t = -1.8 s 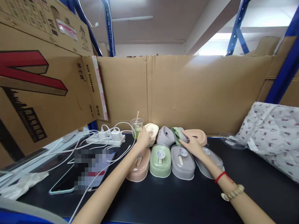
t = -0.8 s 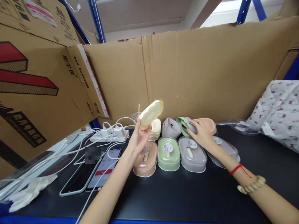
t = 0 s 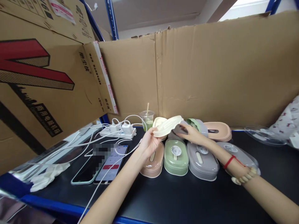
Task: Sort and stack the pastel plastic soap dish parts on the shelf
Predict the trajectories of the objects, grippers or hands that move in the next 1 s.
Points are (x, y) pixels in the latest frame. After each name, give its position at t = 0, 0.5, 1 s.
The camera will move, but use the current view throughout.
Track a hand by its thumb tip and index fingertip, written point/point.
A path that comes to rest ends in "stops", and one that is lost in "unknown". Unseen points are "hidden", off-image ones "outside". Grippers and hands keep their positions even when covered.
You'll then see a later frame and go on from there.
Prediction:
cream soap dish tray: (167, 126) (160, 135) (167, 130)
lavender soap dish insert: (178, 131) (171, 124) (169, 129)
left hand: (157, 129)/(161, 124) (157, 124)/(166, 120) (166, 130)/(163, 123)
right hand: (176, 133)/(175, 123) (171, 140)/(164, 130) (170, 129)/(171, 113)

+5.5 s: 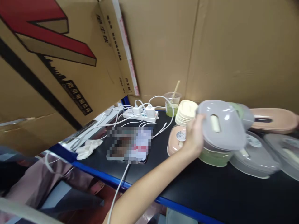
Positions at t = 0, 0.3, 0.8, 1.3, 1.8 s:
cream soap dish tray: (216, 126) (205, 120) (221, 124) (220, 127) hidden
lavender soap dish insert: (221, 124) (207, 119) (220, 123) (220, 126) (248, 131)
clear soap dish lid: hidden outside outside outside (235, 125)
left hand: (203, 114)/(206, 121) (193, 110)/(198, 110) (206, 112)/(212, 114) (207, 116)/(215, 117) (226, 118)/(228, 115)

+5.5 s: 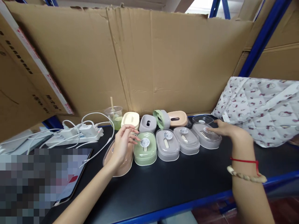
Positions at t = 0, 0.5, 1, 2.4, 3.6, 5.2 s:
pink soap dish insert: (177, 119) (177, 119) (177, 119) (177, 119) (173, 120) (209, 99)
left hand: (134, 128)/(134, 129) (153, 151)/(153, 138) unknown
right hand: (203, 130)/(209, 129) (177, 139)/(176, 130) (183, 142)/(181, 133) (181, 146)/(177, 130) (175, 121)/(178, 119) (207, 102)/(204, 103)

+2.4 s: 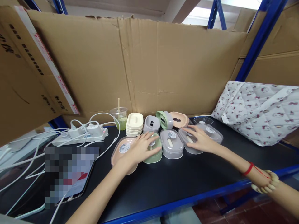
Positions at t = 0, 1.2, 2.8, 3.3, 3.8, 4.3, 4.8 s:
pink soap dish insert: (179, 119) (176, 120) (211, 100) (200, 103) (184, 110) (173, 117) (176, 115)
cream soap dish tray: (135, 120) (135, 120) (135, 120) (136, 123) (143, 119) (156, 123) (162, 120)
left hand: (159, 149)/(157, 138) (156, 137)/(156, 135) (140, 130)/(139, 123) (132, 132)/(131, 130) (142, 129)/(139, 129) (160, 138)/(157, 139) (175, 128)/(157, 115)
right hand: (185, 144)/(180, 130) (178, 121)/(181, 120) (209, 103)/(206, 104) (198, 107)/(197, 107) (186, 110)/(185, 112) (175, 117)/(172, 116) (179, 117)/(172, 113)

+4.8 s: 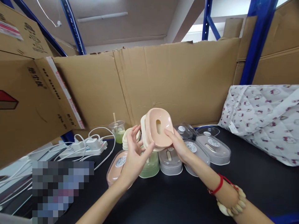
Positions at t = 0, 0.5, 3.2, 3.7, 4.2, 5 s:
pink soap dish insert: (159, 128) (158, 134) (161, 153) (155, 144) (146, 141) (147, 141)
cream soap dish tray: (147, 134) (156, 134) (164, 152) (160, 144) (150, 139) hidden
clear soap dish lid: (184, 130) (184, 130) hidden (187, 119) (166, 118) (148, 131)
left hand: (153, 143)/(139, 129) (157, 128)/(152, 128) (149, 139)/(155, 145) (147, 136)/(155, 136) (138, 134)/(146, 133) (142, 137)/(148, 132)
right hand: (163, 130)/(160, 125) (162, 135)/(162, 121) (186, 128)/(185, 123) (183, 123)/(183, 117) (167, 126)/(167, 120) (148, 154)/(147, 133)

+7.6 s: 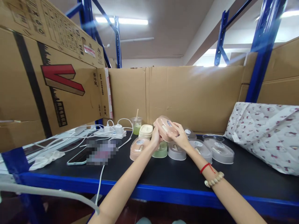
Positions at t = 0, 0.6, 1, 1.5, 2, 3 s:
pink soap dish insert: (167, 129) (166, 129) (164, 130) (166, 127) (237, 140) (229, 150)
clear soap dish lid: (168, 126) (167, 125) (165, 127) (166, 124) (235, 136) (229, 146)
left hand: (156, 124)/(164, 124) (156, 125)/(163, 125) (156, 124)/(163, 124) (164, 124)/(163, 122) (160, 133)/(157, 128) (156, 131)/(157, 129)
right hand: (165, 133)/(167, 122) (166, 134)/(167, 123) (164, 136)/(165, 124) (171, 125)/(172, 120) (236, 135)/(243, 132) (168, 129)/(168, 125)

